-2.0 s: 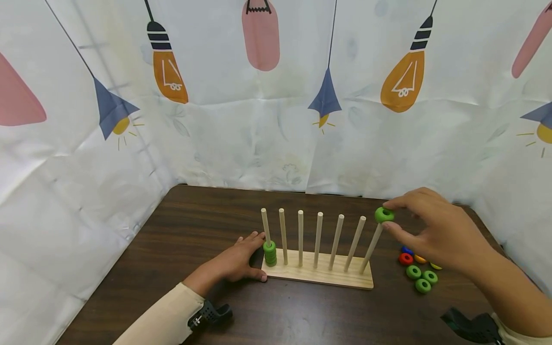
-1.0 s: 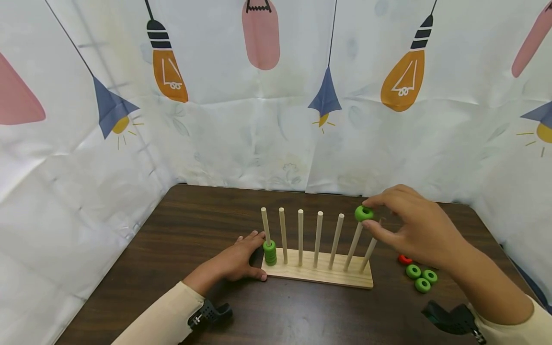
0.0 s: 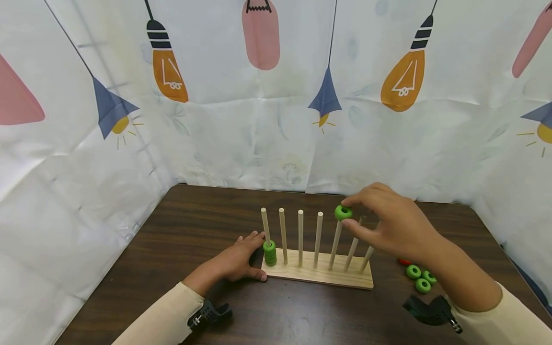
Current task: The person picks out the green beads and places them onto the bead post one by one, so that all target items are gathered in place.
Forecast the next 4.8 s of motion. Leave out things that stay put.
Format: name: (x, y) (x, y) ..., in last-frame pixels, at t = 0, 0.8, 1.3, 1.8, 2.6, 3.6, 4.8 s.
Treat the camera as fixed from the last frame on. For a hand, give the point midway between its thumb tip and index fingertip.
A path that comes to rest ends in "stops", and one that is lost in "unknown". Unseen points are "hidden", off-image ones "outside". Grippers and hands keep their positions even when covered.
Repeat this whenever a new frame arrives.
green wooden bead: (343, 213) (325, 210) (311, 210) (299, 208) (281, 206) (262, 207) (268, 242)
right hand: (338, 219) (319, 216) (304, 215) (290, 213) (273, 211) (253, 211) (322, 204)

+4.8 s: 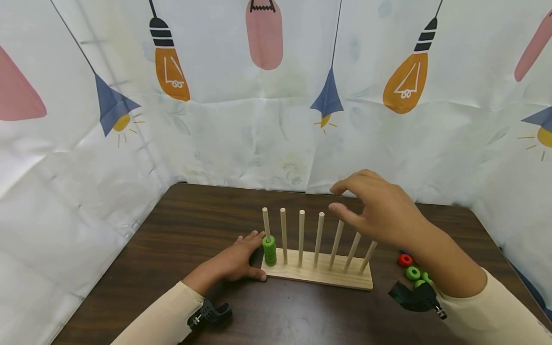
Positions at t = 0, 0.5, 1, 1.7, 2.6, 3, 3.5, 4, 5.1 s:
green wooden bead: (428, 277) (428, 277) (428, 277) (428, 277) (428, 277) (430, 278) (435, 270) (432, 242) (407, 216)
right hand: (325, 204) (375, 207) (405, 229) (420, 274) (425, 292) (427, 291) (431, 275) (423, 250) (399, 224)

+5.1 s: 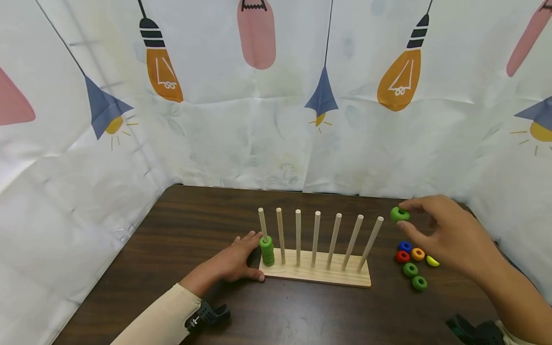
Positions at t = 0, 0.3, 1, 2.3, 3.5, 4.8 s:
green wooden bead: (400, 215) (394, 213) (375, 212) (339, 210) (303, 208) (262, 205)
right hand: (394, 221) (389, 219) (371, 219) (333, 216) (296, 215) (254, 211)

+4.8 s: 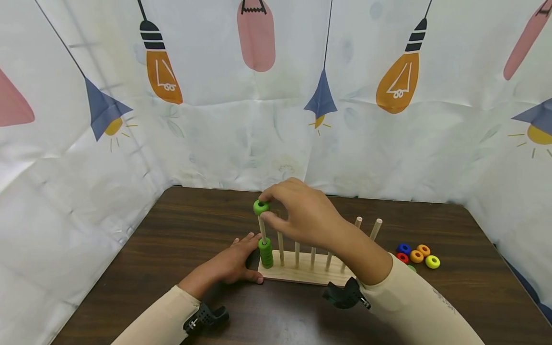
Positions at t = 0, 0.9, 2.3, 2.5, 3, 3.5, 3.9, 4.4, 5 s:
green wooden bead: (261, 207) (264, 239) stops
green wooden bead: (419, 285) (419, 285) (419, 285) (419, 285) (418, 285) (418, 286) (416, 275) (416, 242) (405, 225)
right hand: (253, 213) (270, 211) (398, 236) (401, 248) (407, 281) (411, 294) (410, 282) (407, 250) (399, 233)

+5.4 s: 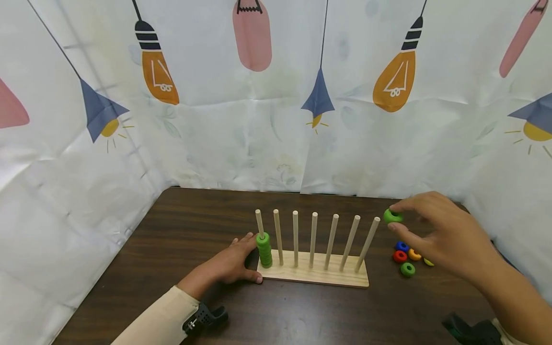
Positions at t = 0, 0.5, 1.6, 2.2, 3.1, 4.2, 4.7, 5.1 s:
green wooden bead: (392, 217) (380, 215) (348, 213) (332, 212) (305, 210) (280, 207) (269, 206) (260, 207)
right hand: (384, 223) (372, 220) (341, 217) (323, 217) (296, 215) (270, 211) (257, 210) (249, 212)

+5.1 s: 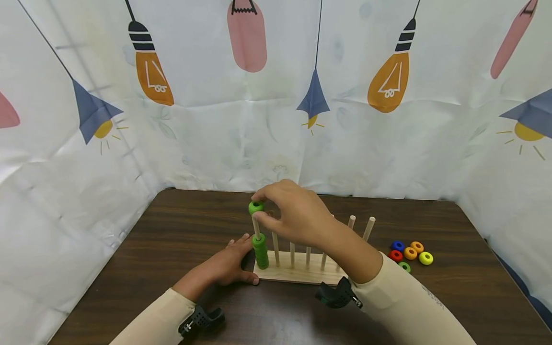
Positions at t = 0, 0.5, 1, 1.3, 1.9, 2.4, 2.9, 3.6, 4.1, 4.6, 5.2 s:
green wooden bead: (256, 208) (254, 211) (257, 235) stops
green wooden bead: (405, 266) (405, 266) (405, 266) (405, 266) (405, 266) (405, 266) (405, 266) (405, 270) (404, 264) (405, 240) (402, 221)
right hand: (244, 213) (241, 216) (286, 206) (328, 204) (392, 230) (402, 268) (401, 277) (398, 276) (396, 271) (398, 247) (396, 228)

